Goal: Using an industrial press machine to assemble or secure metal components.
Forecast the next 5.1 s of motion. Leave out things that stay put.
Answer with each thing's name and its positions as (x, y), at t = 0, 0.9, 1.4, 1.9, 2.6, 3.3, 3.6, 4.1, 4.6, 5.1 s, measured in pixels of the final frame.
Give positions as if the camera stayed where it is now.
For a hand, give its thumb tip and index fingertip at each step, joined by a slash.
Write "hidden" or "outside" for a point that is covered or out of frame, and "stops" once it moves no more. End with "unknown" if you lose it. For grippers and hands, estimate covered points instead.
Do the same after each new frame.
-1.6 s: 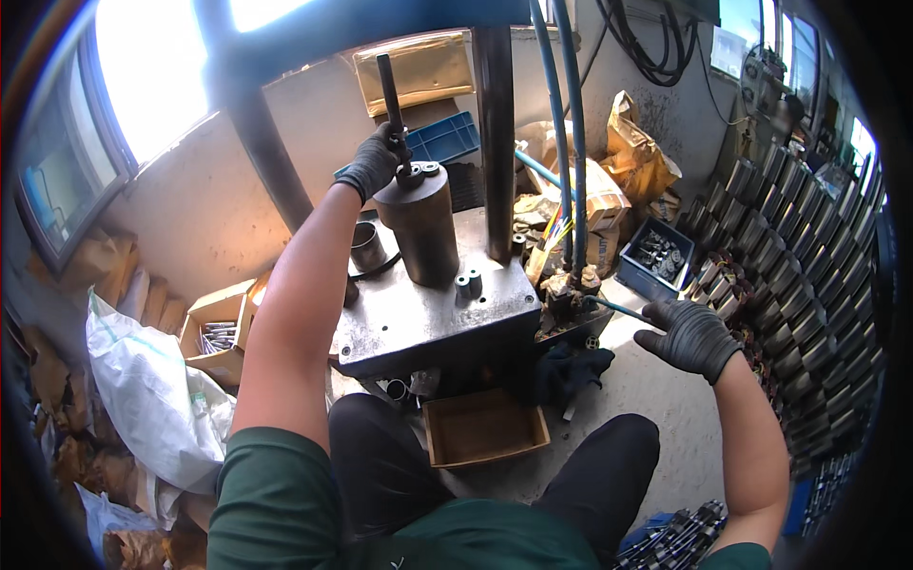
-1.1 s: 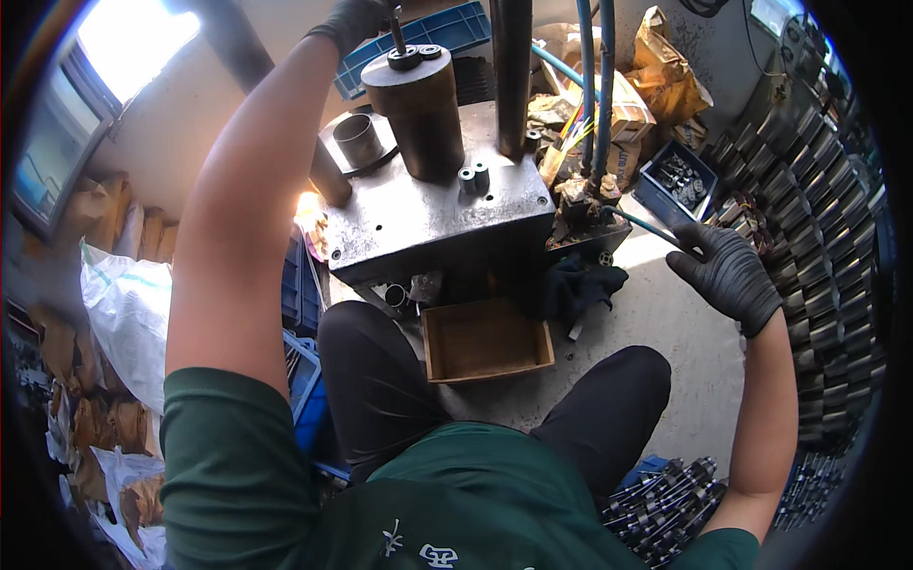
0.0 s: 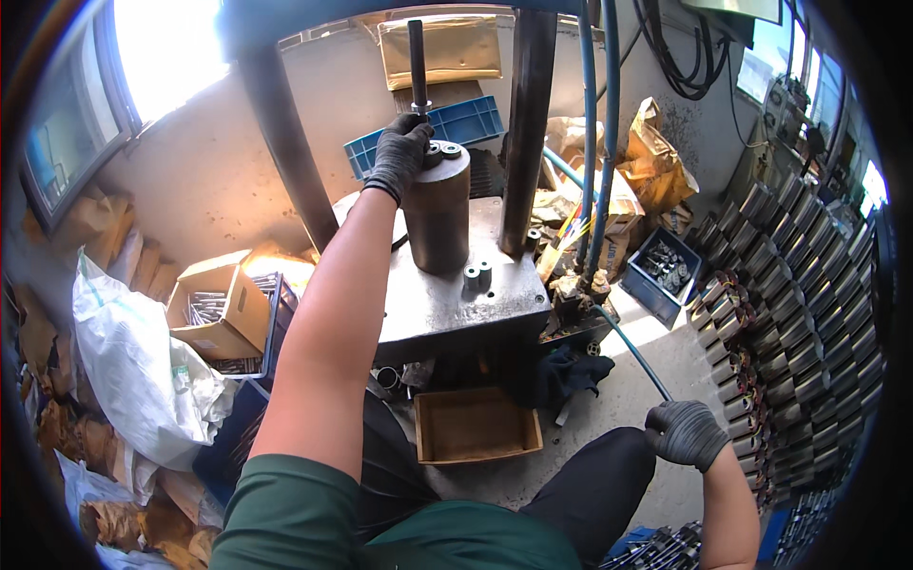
dark steel pressing tube: (418, 64) (412, 70) (418, 75) (418, 80) (414, 83) (420, 87) (419, 86) stops
blue press lever with ball knob: (636, 356) (637, 336) (638, 337) (640, 346) (637, 339) (640, 345) (641, 345) (636, 339) (636, 338) (652, 288)
left hand: (427, 126)/(430, 121) (424, 124)/(427, 119) (427, 123)/(430, 119) (424, 119)/(426, 113) (415, 108)/(420, 112) (416, 112)/(425, 116) stops
right hand: (649, 433)/(655, 429) (666, 393)/(663, 381) (670, 394)/(667, 382) (667, 419)/(666, 410) (670, 392)/(666, 383) (666, 415)/(667, 410) (666, 410)/(664, 404) (671, 394)/(663, 386) (671, 386)/(664, 377) (691, 215)/(695, 213)

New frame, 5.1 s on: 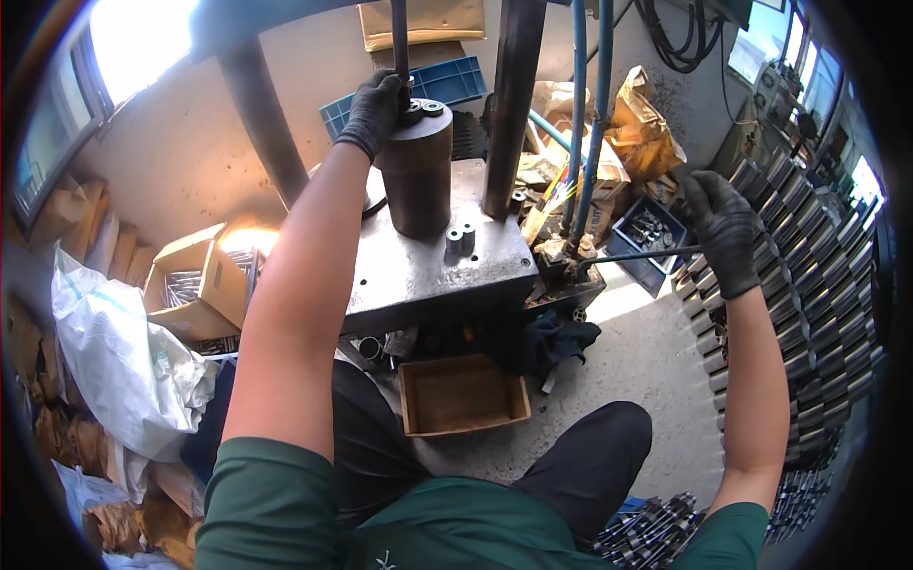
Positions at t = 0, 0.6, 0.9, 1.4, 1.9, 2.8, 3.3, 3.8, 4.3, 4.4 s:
dark steel pressing tube: (399, 37) (401, 36) (401, 36) (401, 36) (401, 36) (384, 49) (338, 191) (301, 225) (285, 215) (286, 209)
steel rotor shaft with bearings: (408, 111) (407, 109) (407, 109) (407, 109) (407, 109) (384, 191) (374, 235) (370, 258) (378, 247) (381, 246)
blue press lever with ball knob: (646, 255) (635, 222) (643, 224) (648, 240) (667, 305) stops
left hand: (398, 79)/(408, 78) (378, 76)/(376, 63) (426, 147)/(420, 121) (455, 244)/(452, 236) (503, 226)/(504, 210) (408, 80)/(404, 81) (384, 215)/(373, 197) (347, 233)/(355, 225) (327, 223)/(355, 224) (333, 220)/(359, 219)
right hand: (687, 183)/(690, 182) (656, 126)/(662, 127) (662, 138)/(667, 125) (671, 167)/(680, 155) (542, 271)/(541, 234) (427, 114)/(429, 106) (432, 105)/(434, 98) (430, 103)/(433, 92) (468, 118)/(467, 95) (533, 165)/(533, 144)

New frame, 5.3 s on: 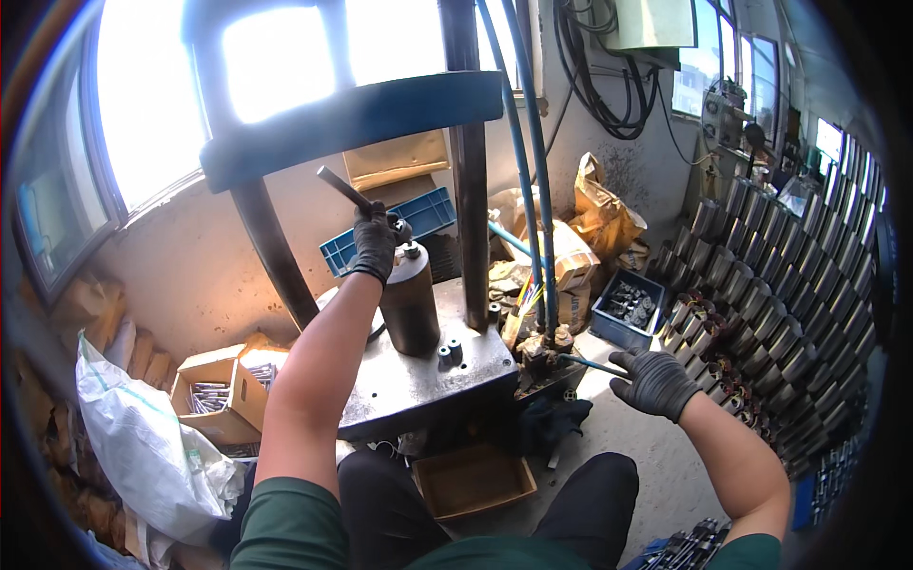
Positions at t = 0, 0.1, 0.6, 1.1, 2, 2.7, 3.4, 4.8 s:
dark steel pressing tube: (347, 191) (355, 187) (370, 172) (374, 168) (392, 163) (393, 166) stops
blue press lever with ball knob: (598, 366) (597, 363) (595, 358) (591, 358) (590, 362) (596, 374) (594, 319) (598, 378)
left hand: (381, 198)/(379, 202) (384, 197)/(381, 201) (394, 192)/(393, 195) (398, 190)/(397, 193) (413, 187)/(408, 195) (411, 189)/(407, 200) stops
right hand: (618, 382)/(618, 360) (616, 383)/(618, 362) (615, 383)/(619, 363) (614, 384)/(617, 366) (628, 401)/(619, 389) (632, 420)/(629, 416) (619, 246)/(626, 226) (634, 429)/(626, 424)

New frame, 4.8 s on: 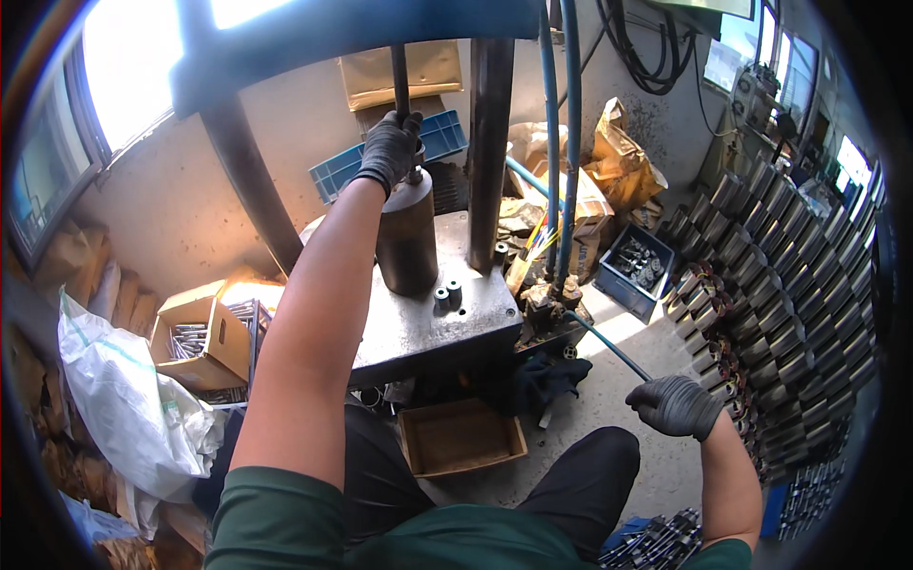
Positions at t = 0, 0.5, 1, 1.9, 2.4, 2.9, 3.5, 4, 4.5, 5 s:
dark steel pressing tube: (401, 83) (399, 81) (400, 81) (357, 163) (397, 306) stops
steel rotor shaft with bearings: (415, 154) (415, 156) (416, 156) (413, 187) (428, 298) (441, 376) (493, 402) (651, 442) outside hidden
blue press lever with ball knob: (613, 349) (613, 350) (612, 344) (631, 289) (625, 324) stops
left hand: (421, 112)/(413, 126) (419, 111)/(411, 126) (420, 113)/(411, 123) (392, 179)/(398, 170) (434, 328)/(438, 321) (445, 358)/(457, 365) (483, 407)/(497, 399) (504, 400)/(514, 403) (484, 421)/(496, 411) (470, 436)/(480, 431)
right hand: (641, 409)/(632, 402) (644, 408)/(633, 401) (646, 396)/(638, 387) (640, 208)/(654, 191) (658, 293)/(663, 291) (599, 370)/(616, 355) (515, 402)/(491, 409) (660, 432)/(645, 440) outside unknown

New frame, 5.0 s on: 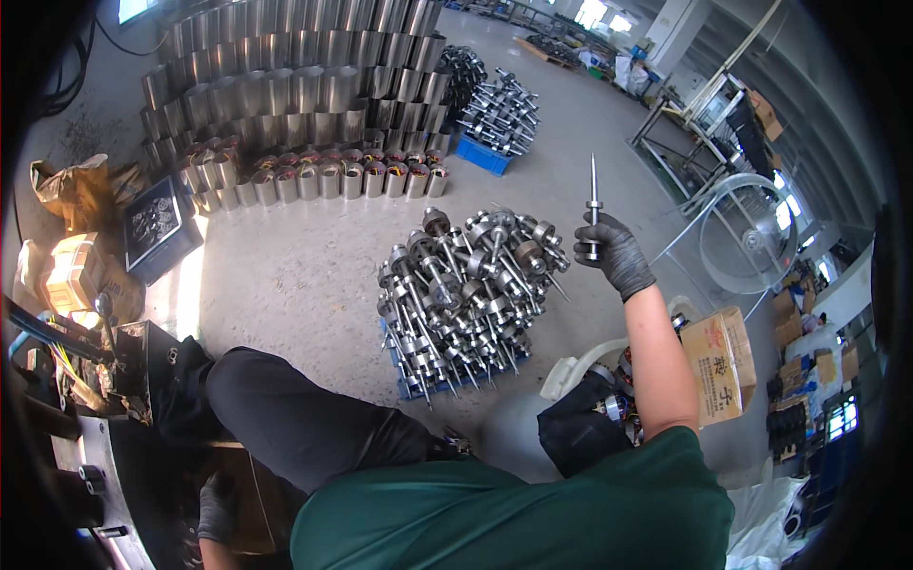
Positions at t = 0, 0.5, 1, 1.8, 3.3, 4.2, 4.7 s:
steel rotor shaft with bearings: (593, 222) (539, 195) hidden hidden hidden hidden hidden
left hand: (235, 491)/(230, 480) (236, 496)/(231, 487) (233, 500)/(225, 490) (157, 533)/(153, 532) outside outside outside
right hand: (586, 228)/(584, 217) (534, 210)/(531, 192) (456, 214)/(465, 202) (260, 472)/(252, 474) (198, 332)/(198, 329) (198, 327)/(198, 327) (200, 321)/(199, 321)

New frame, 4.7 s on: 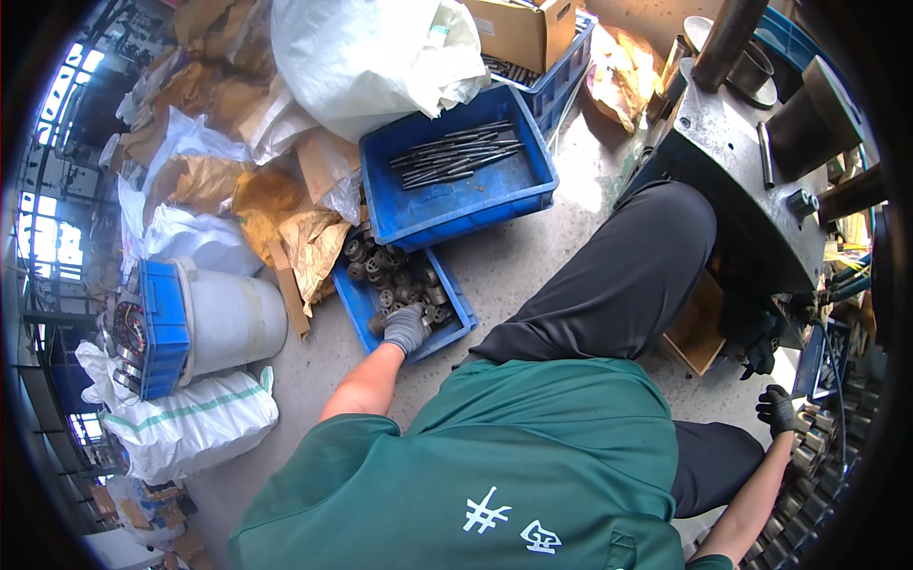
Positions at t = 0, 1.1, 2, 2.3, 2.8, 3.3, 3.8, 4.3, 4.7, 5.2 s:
short round metal rotor core: hidden hidden (802, 257) (771, 281) (774, 289) (779, 308) (782, 313) (783, 323) (783, 332) (785, 337)
dark blue rag: (753, 339) (753, 339) (753, 339) (758, 344) (779, 324) (808, 365) (782, 331) (783, 331) (787, 340) (788, 348)
left hand: (425, 322)/(421, 314) (409, 314)/(399, 295) (793, 257)/(813, 223) (775, 290)/(781, 259) (776, 296)/(785, 267) (779, 315)/(792, 284) (775, 339)/(799, 303) (774, 334)/(791, 310) (775, 342)/(790, 326) (777, 339)/(794, 329)
right hand: (768, 389)/(768, 384) (762, 388)/(761, 381) (755, 337)/(764, 316) (736, 325)/(754, 299) (800, 337)/(798, 332) (803, 373)/(805, 368) (785, 324)/(783, 316) (795, 326)/(789, 317) (802, 337)/(792, 327) (798, 342)/(795, 333)

